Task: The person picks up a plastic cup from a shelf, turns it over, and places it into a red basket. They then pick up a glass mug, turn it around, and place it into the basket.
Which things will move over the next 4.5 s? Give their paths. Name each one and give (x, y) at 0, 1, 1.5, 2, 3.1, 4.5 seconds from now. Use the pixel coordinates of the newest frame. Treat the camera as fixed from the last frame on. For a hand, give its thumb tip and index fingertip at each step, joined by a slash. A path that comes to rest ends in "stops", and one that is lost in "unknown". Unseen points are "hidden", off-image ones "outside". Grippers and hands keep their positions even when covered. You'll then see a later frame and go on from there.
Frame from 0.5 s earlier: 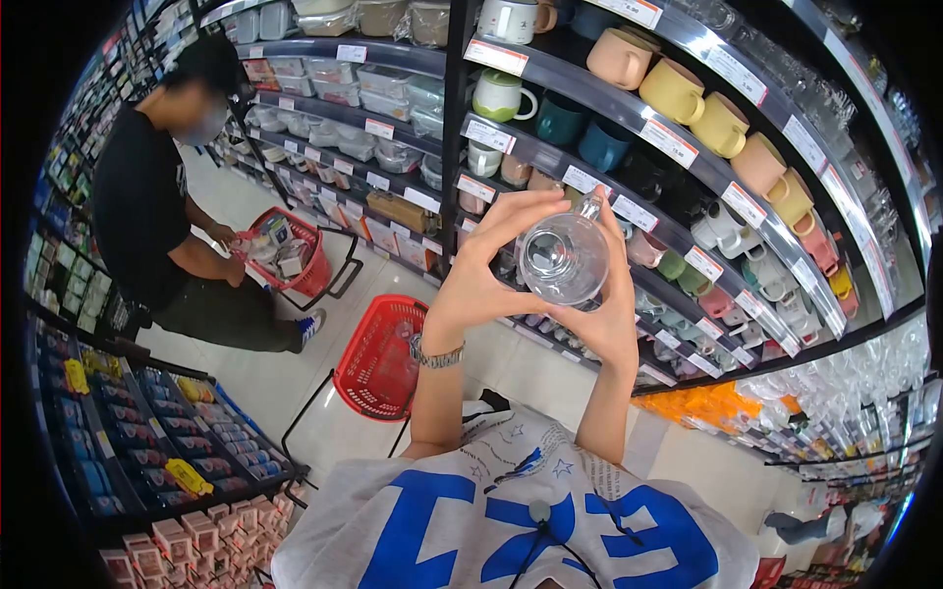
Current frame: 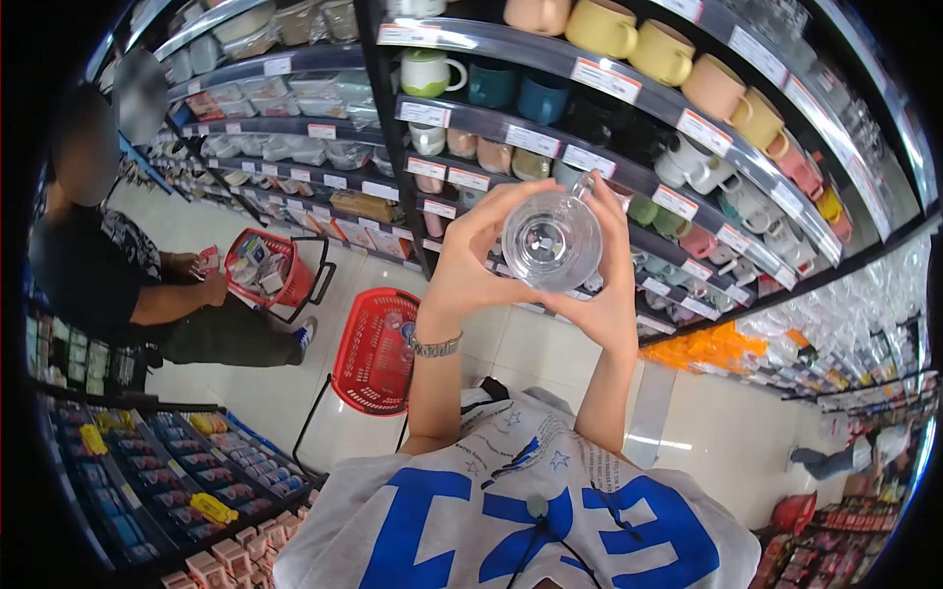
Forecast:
clear glass mug with red label: (553, 240) (760, 287) (780, 335) (807, 382) (796, 375) (399, 365)
left hand: (556, 300)/(554, 191) (724, 294)/(713, 242) (766, 322)/(761, 318) (797, 364)/(793, 359) (776, 366)/(770, 356) (411, 367)/(395, 365)
right hand: (536, 293)/(583, 199) (762, 324)/(773, 246) (798, 350)/(782, 303) (819, 401)/(814, 357) (815, 398)/(805, 335) (437, 409)/(452, 386)

